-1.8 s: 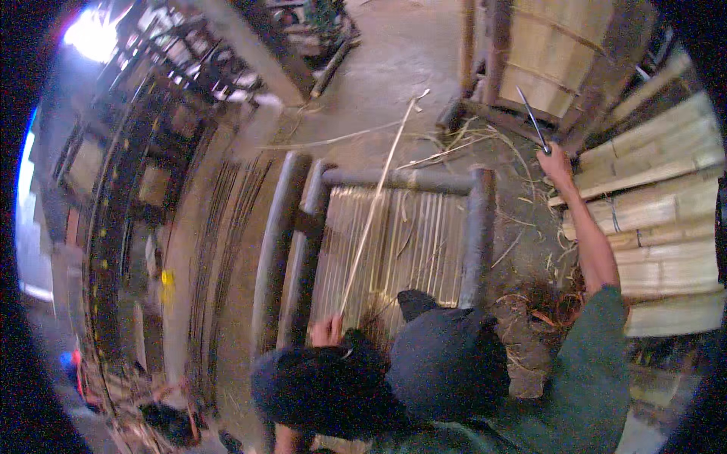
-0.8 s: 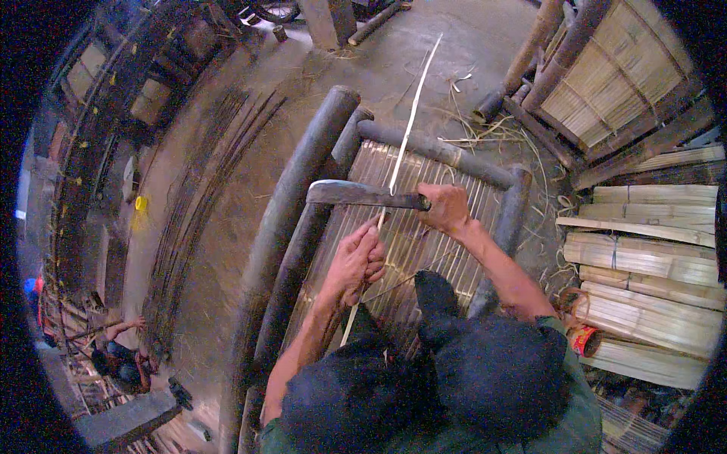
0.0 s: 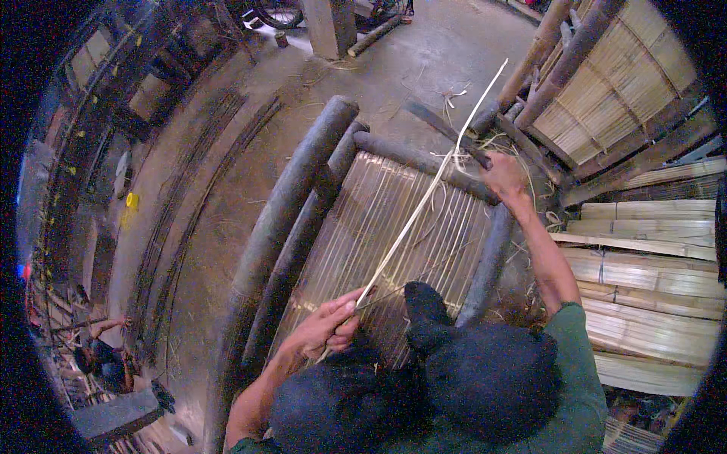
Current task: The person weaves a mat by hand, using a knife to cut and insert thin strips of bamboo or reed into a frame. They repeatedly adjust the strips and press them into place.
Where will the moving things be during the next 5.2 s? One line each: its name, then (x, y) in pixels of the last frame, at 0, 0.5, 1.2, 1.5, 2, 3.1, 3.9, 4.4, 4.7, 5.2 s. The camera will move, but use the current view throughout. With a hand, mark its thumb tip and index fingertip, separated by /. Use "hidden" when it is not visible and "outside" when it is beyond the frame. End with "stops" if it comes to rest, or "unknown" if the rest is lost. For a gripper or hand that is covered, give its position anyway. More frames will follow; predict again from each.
machete with dark handle: (454, 136) (391, 226) (427, 184) (396, 224) (466, 185) (546, 151) (414, 201) (442, 137) (405, 185) (472, 136)
long thin bamboo strip: (410, 221) (400, 220) (393, 225) (380, 234) (385, 236) (340, 257) (364, 213) (391, 232) (392, 228) (377, 216)
left hand: (354, 306)/(369, 298) (391, 256)/(394, 253) (381, 249)/(374, 258) (372, 254)/(365, 262) (358, 266)/(355, 274) (321, 301)/(322, 308) (362, 236)/(357, 224) (370, 286)/(374, 268) (369, 284)/(375, 271) (361, 278)/(359, 258)
right hand: (480, 165)/(487, 158) (435, 234)/(435, 226) (462, 207)/(465, 203) (437, 214)/(442, 212) (490, 187)/(492, 183) (554, 176)/(559, 173) (446, 222)/(447, 211) (459, 168)/(463, 160) (446, 192)/(449, 179) (461, 172)/(464, 181)

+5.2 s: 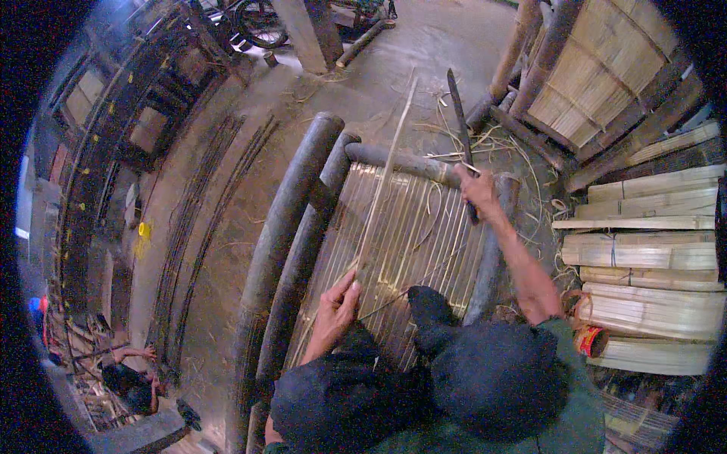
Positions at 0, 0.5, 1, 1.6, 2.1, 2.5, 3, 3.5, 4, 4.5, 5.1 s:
machete with dark handle: (463, 134) (395, 130) (367, 254) (386, 208) (411, 178) (425, 173) (378, 225) (440, 117) (465, 130) (456, 197) (444, 214)
long thin bamboo strip: (370, 225) (369, 235) (360, 235) (371, 237) (390, 240) (386, 241) (363, 222) (386, 237) (392, 245) (356, 254) (345, 289)
left hand: (359, 287)/(357, 268) (355, 283)/(373, 278) (356, 253)/(358, 234) (357, 272)/(366, 256) (366, 293)/(375, 273) (363, 301)/(374, 282) (346, 256)/(359, 242) (362, 290)/(376, 274) (367, 291)/(381, 276) (353, 266)/(361, 256) (332, 315)/(338, 308)
right hand: (455, 171)/(460, 180) (379, 168)/(381, 176) (404, 253)/(416, 243) (426, 219)/(428, 204) (442, 194)/(446, 180) (457, 182)/(462, 167) (424, 228)/(432, 220) (462, 151)/(470, 140) (480, 148)/(489, 143) (467, 222)/(475, 206) (375, 224)/(384, 240)

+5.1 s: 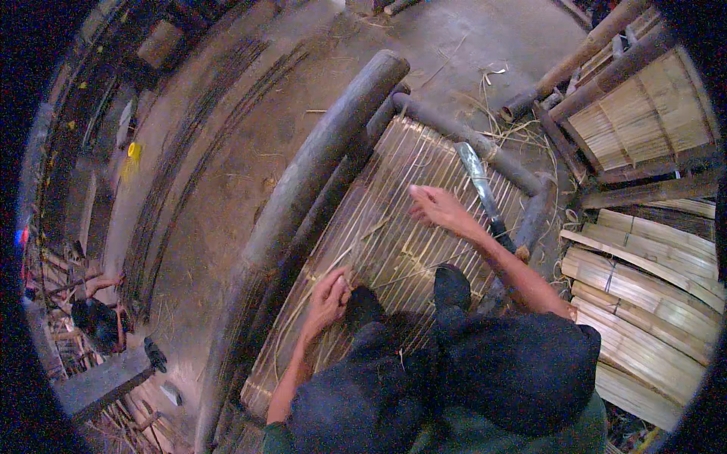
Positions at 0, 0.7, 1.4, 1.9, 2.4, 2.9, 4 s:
long thin bamboo strip: (361, 252) (318, 264) (308, 254) (306, 267) (297, 272) (301, 272) (278, 313)
left hand: (343, 280)/(349, 272) (299, 328)/(300, 335) (285, 307)/(280, 308) (291, 307)/(287, 309) (321, 311)/(291, 300) (321, 303)/(293, 298) (362, 379)/(360, 358)
right hand: (413, 188)/(414, 207) (362, 167)/(360, 180) (361, 214)/(353, 196) (347, 239)/(336, 219) (357, 231)/(337, 216) (349, 233)/(333, 217) (403, 194)/(401, 172)

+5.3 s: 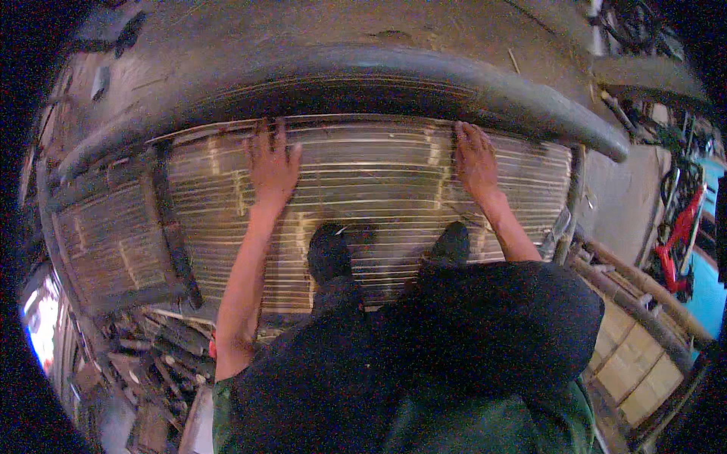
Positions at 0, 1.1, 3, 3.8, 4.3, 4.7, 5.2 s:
machete with dark handle: (553, 236) (553, 236) (553, 236) (553, 236) (553, 236) (548, 254) (565, 250)
long thin bamboo strip: (363, 117) (333, 119) (350, 115) (405, 165) (531, 185) (581, 239) (590, 231)
left hand: (297, 144)/(278, 120) (297, 144)/(271, 121) (224, 132)/(216, 116) (168, 180)/(171, 164) (443, 191)/(436, 181) (530, 216)/(521, 219) (556, 199)/(555, 190)
right hand: (463, 149)/(461, 124) (471, 152)/(463, 123) (462, 134)/(464, 118) (476, 184)/(484, 167) (507, 274)/(527, 268) (513, 271)/(535, 265) (534, 283)/(564, 271)

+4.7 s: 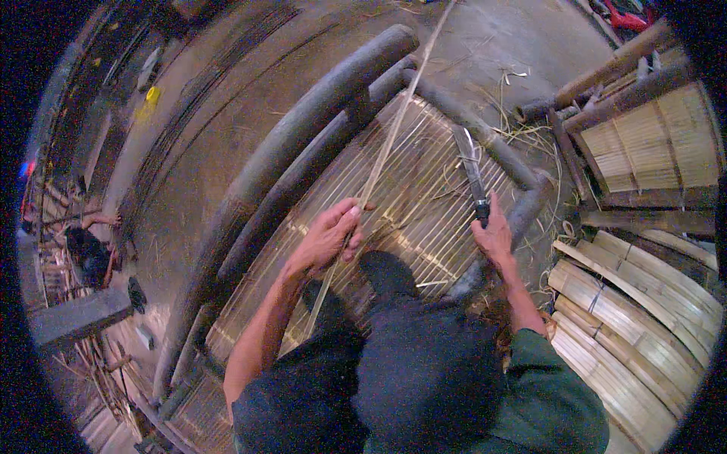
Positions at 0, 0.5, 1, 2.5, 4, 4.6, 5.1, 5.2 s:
machete with dark handle: (474, 179) (413, 189) (580, 241) (451, 98) (427, 25) (463, 147) (491, 190) (478, 189)
long thin bamboo strip: (373, 182) (357, 173) (364, 158) (394, 178) outside (313, 160) (382, 182) (386, 183)
left hand: (356, 208)/(370, 211) (342, 180)/(355, 165) (347, 176)/(365, 156) (348, 242)/(371, 220) (270, 143)/(248, 107) (239, 196)/(241, 183) (369, 213)/(379, 212) (370, 212)/(381, 209)
right hand: (478, 221)/(492, 193) (461, 228)/(470, 188) (562, 267)/(578, 248) (470, 141)/(473, 133) (451, 62)/(461, 58) (515, 142)/(502, 123) (504, 234)/(514, 202) (496, 232)/(505, 200)

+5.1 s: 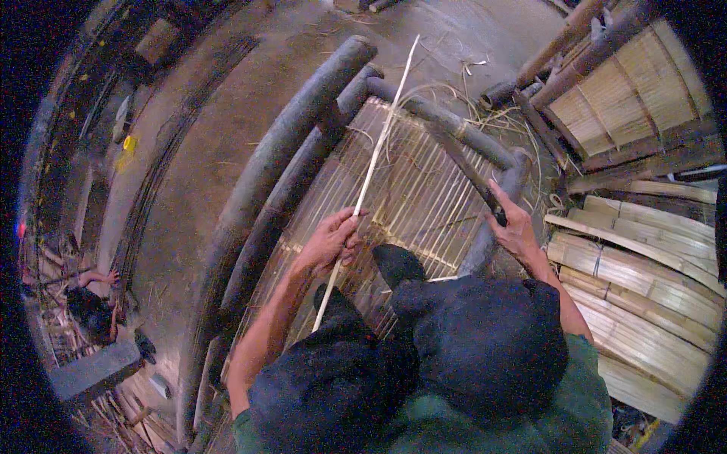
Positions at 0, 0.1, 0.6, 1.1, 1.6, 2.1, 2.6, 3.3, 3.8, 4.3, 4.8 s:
machete with dark handle: (470, 174) (457, 174) (386, 199) (398, 180) (407, 200) (417, 184) (414, 193) (457, 147) (478, 146) (405, 197) (422, 182)
long thin bamboo strip: (365, 187) (369, 187) (391, 198) (395, 202) (402, 209) (398, 209) (391, 208) (397, 205) (381, 204) stops
left hand: (357, 219)/(367, 217) (359, 217)/(369, 214) (372, 236)/(379, 237) (375, 246)/(385, 236) (376, 251)/(388, 244) (375, 255)/(387, 247) (370, 254)/(382, 245) (369, 261)/(382, 250) (366, 259)/(375, 251) (373, 262)/(384, 257) (368, 267)/(380, 262)
right hand: (492, 215)/(495, 182) (484, 215)/(486, 182) (427, 220)/(424, 205) (437, 207)/(436, 200) (450, 213)/(449, 206) (450, 210)/(448, 201) (440, 217)/(441, 211) (471, 177)/(474, 170) (491, 164)/(493, 154) (442, 221)/(437, 211) (466, 193)/(461, 184)

